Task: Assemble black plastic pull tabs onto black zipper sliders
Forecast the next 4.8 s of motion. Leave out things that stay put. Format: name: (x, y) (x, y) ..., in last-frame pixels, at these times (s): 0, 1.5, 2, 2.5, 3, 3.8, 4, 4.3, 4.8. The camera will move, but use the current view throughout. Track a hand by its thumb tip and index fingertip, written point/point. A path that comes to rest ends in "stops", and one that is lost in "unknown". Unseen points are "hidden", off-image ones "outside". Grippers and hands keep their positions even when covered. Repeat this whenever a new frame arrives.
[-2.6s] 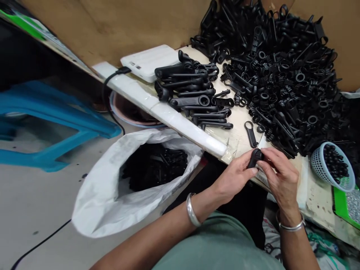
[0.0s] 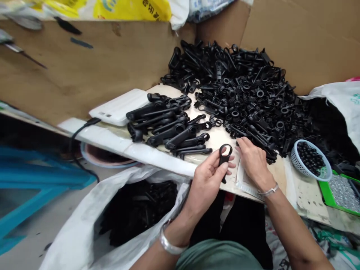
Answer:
black plastic pull tab with loop: (224, 161) (241, 178) hidden hidden hidden hidden hidden hidden hidden
black plastic pull tab with loop: hidden hidden hidden hidden (245, 162) (244, 161) (249, 165) (252, 172) (249, 172)
small black ribbed ring: hidden hidden hidden (254, 165) (261, 168) (267, 173) (264, 170) (264, 172) (261, 170)
left hand: (231, 161)/(230, 148) (241, 183)/(246, 169) (203, 146)/(205, 134) (227, 146)/(229, 140) (239, 158)/(241, 160) (250, 154)/(242, 158) (253, 162)/(245, 161) (254, 169)/(255, 166) (260, 177)/(253, 164)
right hand: (239, 148)/(236, 146) (245, 179)/(238, 171) (252, 153)/(246, 148) (256, 164)/(253, 161) (260, 171)/(255, 161) (265, 176)/(265, 165) (261, 174)/(260, 162) (263, 175)/(259, 163) (261, 174)/(261, 165)

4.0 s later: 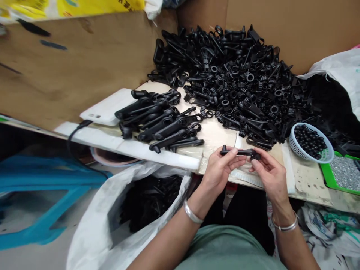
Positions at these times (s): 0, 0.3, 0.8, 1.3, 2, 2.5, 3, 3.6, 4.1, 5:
black plastic pull tab with loop: (238, 152) (242, 160) (240, 160) (243, 163) (250, 162) (259, 167) (251, 175) (240, 158) hidden hidden
small black ribbed ring: (255, 157) (256, 158) (252, 156) (249, 155) (254, 156) (265, 161) (259, 173) (242, 156) hidden hidden
left hand: (241, 149)/(235, 149) (241, 155)/(246, 153) (249, 163)/(245, 152) (248, 169)/(250, 153) (246, 173)/(253, 153) (256, 187)/(262, 159) (252, 181)/(256, 161) (234, 163)/(241, 152) (202, 134)/(204, 135) (241, 144)/(238, 138)
right hand: (251, 161)/(252, 149) (254, 162)/(250, 150) (252, 160)/(252, 152) (251, 158)/(247, 151) (253, 161)/(250, 151) (263, 162)/(257, 152) (257, 175)/(256, 163) (242, 158)/(235, 151) (272, 130)/(268, 129) (274, 112)/(273, 106)

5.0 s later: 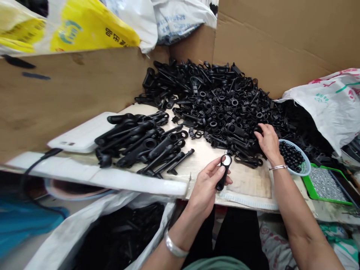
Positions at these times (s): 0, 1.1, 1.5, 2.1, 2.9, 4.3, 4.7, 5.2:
black plastic pull tab with loop: (223, 173) (224, 183) (228, 180) (237, 191) hidden hidden hidden hidden
small black ribbed ring: hidden (244, 175) (231, 176) (241, 189) hidden hidden hidden hidden
black plastic pull tab with loop: hidden hidden hidden hidden hidden (241, 159) (246, 164) (241, 167)
small black ribbed ring: hidden hidden hidden hidden hidden (261, 167) (252, 159) (246, 160)
left hand: (228, 166)/(226, 158) (231, 177)/(235, 169) (231, 180)/(236, 168) (238, 192)/(238, 174) (188, 159)/(190, 148) (245, 158)/(243, 151) (252, 176)/(252, 154) (243, 183)/(248, 158)
right hand: (257, 132)/(255, 126) (243, 180)/(241, 170) (233, 180)/(229, 171) (239, 190)/(232, 179) (233, 155)/(230, 156) (260, 174)/(261, 163) (254, 164)/(254, 154) (247, 168)/(245, 156)

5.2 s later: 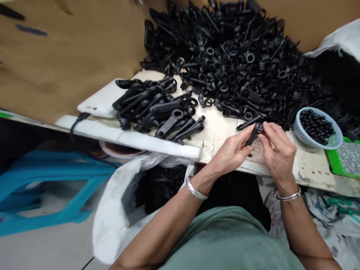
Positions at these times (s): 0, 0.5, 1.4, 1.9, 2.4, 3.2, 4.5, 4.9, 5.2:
small black ribbed ring: (260, 127) (256, 136) hidden hidden hidden hidden hidden hidden hidden
black plastic pull tab with loop: (249, 123) (249, 123) (249, 123) (249, 123) (249, 123) (243, 130) (251, 160) stops
small black ribbed ring: hidden hidden hidden hidden (241, 202) (269, 156) (267, 154) (258, 153) (255, 153)
left hand: (255, 151)/(263, 125) (256, 153)/(258, 134) (196, 142)/(203, 129) (177, 111)/(187, 105) (211, 111)/(214, 110) (252, 130)/(245, 129) (262, 161)/(256, 147) (261, 165)/(260, 146) (257, 168)/(261, 146)
right hand: (261, 136)/(260, 123) (258, 145)/(254, 132) (225, 204)/(216, 195) (231, 186)/(222, 180) (242, 194)/(234, 199) (276, 154)/(267, 152) (265, 158)/(262, 148) (259, 158)/(257, 149) (255, 156)/(250, 148)

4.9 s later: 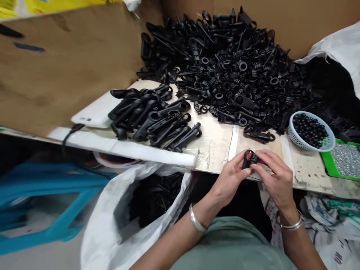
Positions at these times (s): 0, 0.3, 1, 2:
black plastic pull tab with loop: (246, 160) (247, 163) (251, 167) hidden
left hand: (258, 170)/(257, 151) (254, 173)/(257, 150) (249, 173)/(254, 155) (181, 127)/(177, 111)
right hand: (256, 163)/(253, 154) (252, 161)/(247, 153) (256, 173)/(252, 162) (262, 138)/(263, 132)

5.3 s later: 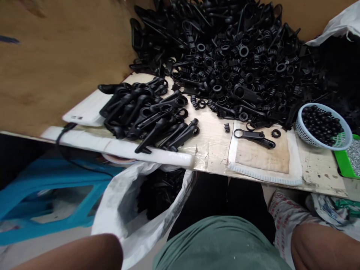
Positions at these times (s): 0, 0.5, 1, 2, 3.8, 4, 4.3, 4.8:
black plastic pull tab with loop: (249, 135) (249, 135) (249, 135) (225, 147) (258, 152) (244, 158) (236, 164) hidden
small black ribbed ring: (227, 128) (227, 128) (227, 128) (234, 126) hidden (242, 161) (235, 164) hidden

